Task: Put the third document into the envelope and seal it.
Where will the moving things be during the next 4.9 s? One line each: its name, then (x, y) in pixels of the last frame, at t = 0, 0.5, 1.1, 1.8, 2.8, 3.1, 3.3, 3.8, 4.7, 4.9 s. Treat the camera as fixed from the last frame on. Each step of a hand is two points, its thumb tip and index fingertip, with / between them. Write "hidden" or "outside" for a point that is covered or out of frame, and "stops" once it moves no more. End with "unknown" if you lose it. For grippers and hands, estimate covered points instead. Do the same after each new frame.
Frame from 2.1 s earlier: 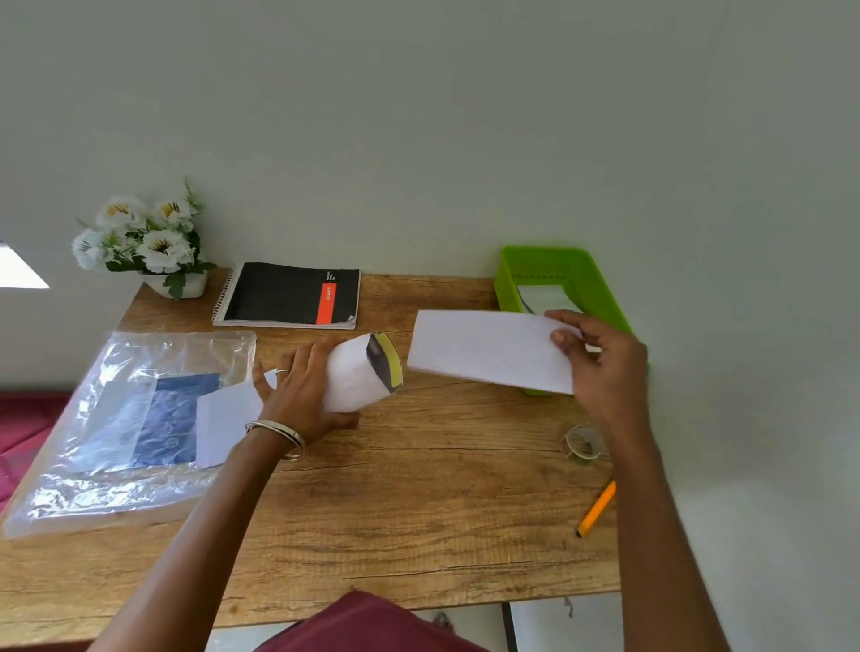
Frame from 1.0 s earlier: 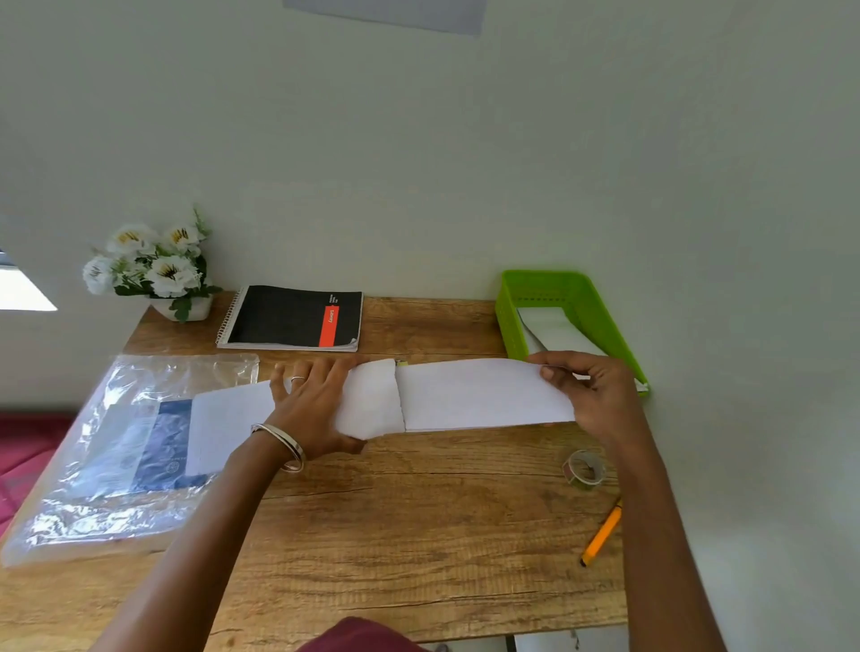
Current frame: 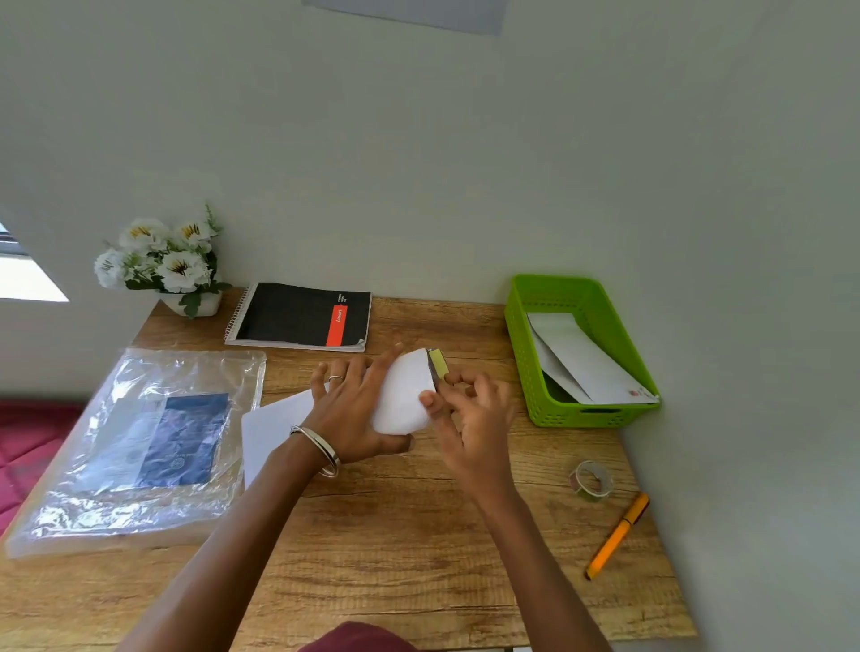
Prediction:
white envelope: (343, 414) (348, 422) (394, 461) (398, 468) (429, 390) (409, 424) (410, 439) (415, 440) (408, 443) (408, 443)
left hand: (413, 439)/(393, 345) (426, 449)/(393, 345) (419, 362)/(425, 331) (434, 355)/(430, 333) (368, 327)/(367, 341) (346, 374)/(346, 382) (338, 399)/(338, 409) (340, 412)/(334, 401) (546, 480)/(554, 470) (554, 458)/(554, 445)
right hand: (426, 391)/(425, 387) (404, 413)/(412, 409) (457, 384)/(455, 364) (442, 364)/(442, 363) (437, 411)/(429, 380) (426, 459)/(435, 422) (453, 453)/(462, 425) (457, 454)/(464, 438) (582, 478)/(586, 482) (606, 477)/(597, 477)

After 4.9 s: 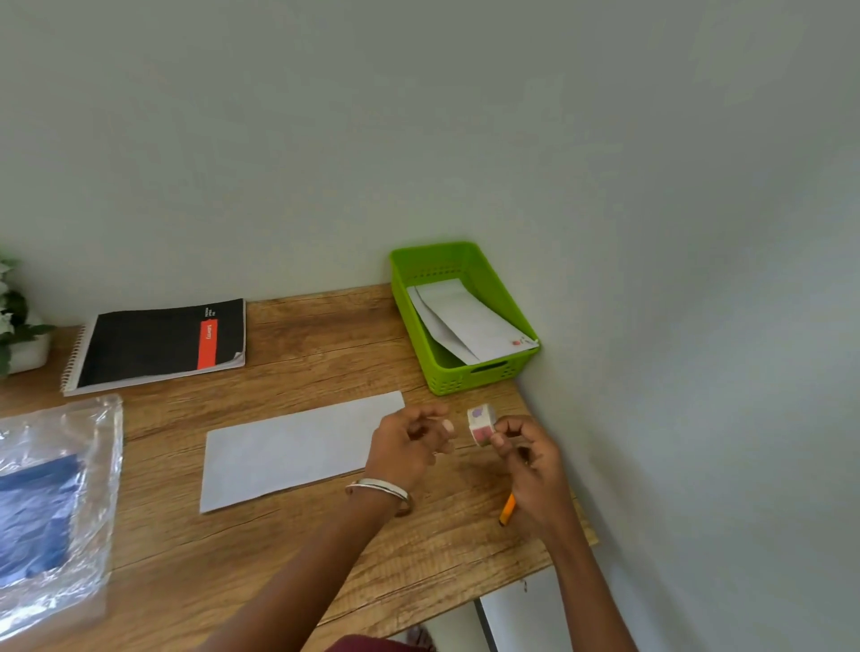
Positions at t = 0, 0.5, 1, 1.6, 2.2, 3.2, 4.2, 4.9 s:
small roll of stamp tape: (481, 425) (452, 429) (437, 408) (419, 415) (395, 428) (476, 419) (491, 423) (491, 423)
small green stamp: hidden (458, 439) (436, 410) (417, 410) (392, 415) (352, 405) (362, 407) (363, 420)
left hand: (447, 425)/(446, 412) (436, 417)/(436, 412) (419, 400)/(422, 392) (405, 395)/(406, 391) (385, 407)/(389, 410) (335, 399)/(347, 401) (347, 410)/(347, 404) (355, 414)/(351, 402)
right hand: (494, 430)/(489, 432) (463, 438)/(457, 415) (437, 422)/(446, 393) (417, 425)/(423, 382) (394, 440)/(403, 369) (475, 420)/(469, 382) (372, 406)/(370, 399) (378, 409)/(372, 393)

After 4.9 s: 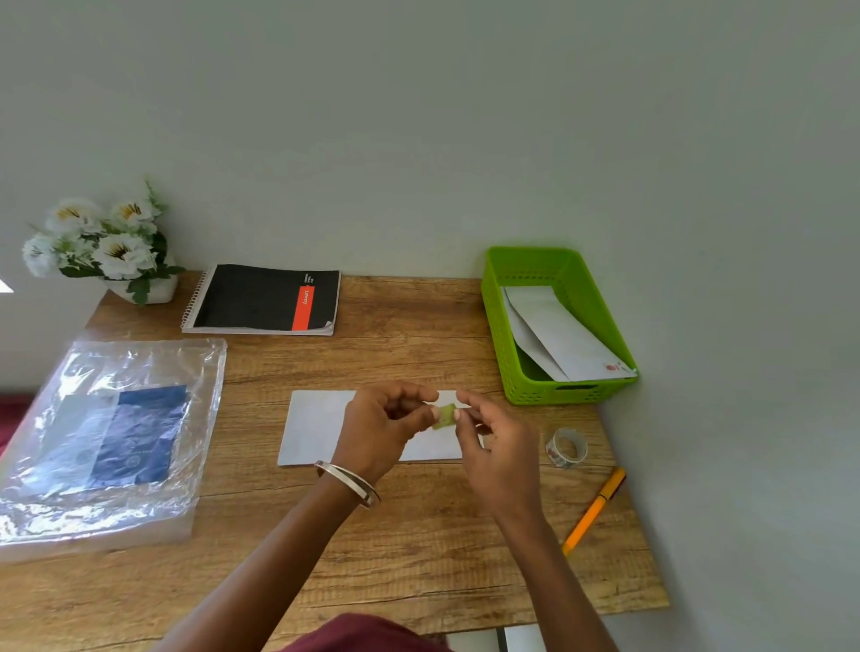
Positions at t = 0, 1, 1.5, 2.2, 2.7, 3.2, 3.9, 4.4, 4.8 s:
small green stamp: (445, 415) (456, 400) stops
left hand: (437, 408)/(436, 395) (449, 405)/(445, 386) (444, 402)/(444, 393) (442, 406)/(440, 395) (442, 407)/(439, 395) (443, 405)/(439, 392) (440, 407)/(438, 393) (441, 410)/(439, 404) (383, 393)/(386, 367)
right hand: (461, 408)/(457, 390) (470, 397)/(476, 390) (465, 398)/(477, 395) (461, 399)/(472, 399) (459, 390)/(471, 401) (468, 389)/(476, 401) (465, 393)/(479, 401) (465, 396)/(473, 398) (466, 406)/(478, 410)

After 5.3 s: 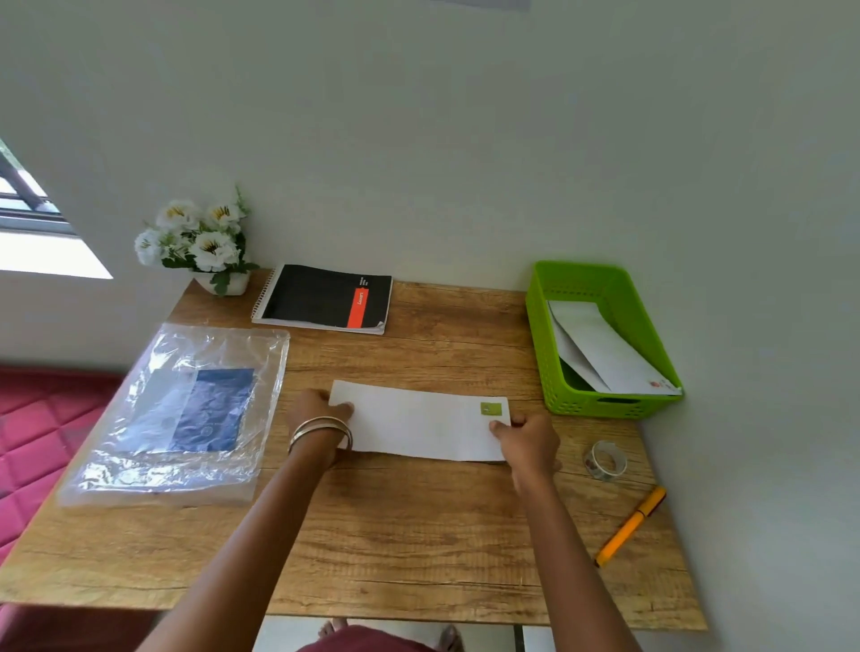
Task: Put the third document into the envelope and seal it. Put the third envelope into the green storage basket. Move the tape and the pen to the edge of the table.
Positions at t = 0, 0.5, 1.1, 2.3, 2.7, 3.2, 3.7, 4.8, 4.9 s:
white envelope: (419, 423) (420, 369) (457, 334) (612, 344) (599, 341) (602, 334) (604, 347) stops
small roll of stamp tape: (606, 460) (606, 460) (606, 460) (606, 460) (606, 460) (606, 460) (606, 460) (538, 418) (498, 388)
orange pen: (630, 526) (630, 526) (630, 526) (630, 526) (630, 526) (630, 526) (630, 526) (587, 448) (554, 415)
small green stamp: (490, 409) (501, 378) (561, 349) (669, 367) (663, 370) (656, 374) (649, 377) stops
left hand: (351, 403)/(332, 398) (350, 333)/(356, 331) (370, 274)/(378, 269) (540, 287)/(551, 283) (508, 294)/(519, 291) (493, 296)/(508, 286) (533, 379)/(533, 376) (554, 450)/(536, 398) (521, 414)/(496, 371)
right hand: (489, 422)/(499, 424) (501, 389)/(518, 382) (534, 353)/(541, 343) (656, 376)/(695, 355) (654, 359)/(653, 372) (591, 357)/(594, 341) (627, 428)/(634, 432) (576, 463)/(583, 470) (545, 434)/(551, 439)

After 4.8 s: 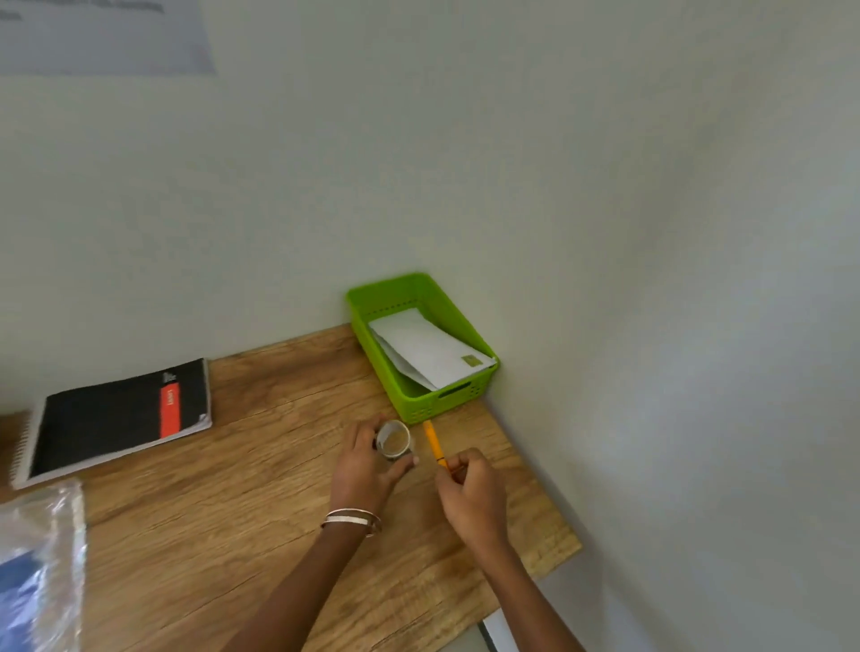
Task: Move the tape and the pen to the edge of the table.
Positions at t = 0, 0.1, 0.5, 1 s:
small roll of stamp tape: (392, 440) (347, 430) (267, 391) (297, 366)
orange pen: (437, 449) (386, 433) (284, 360) (292, 320)
left hand: (416, 462)/(385, 422) (376, 445)/(339, 413) (289, 401)/(259, 377) (311, 372)/(277, 342)
right hand: (436, 466)/(444, 468) (400, 454)/(407, 456) (329, 391)/(329, 385) (332, 372)/(337, 373)

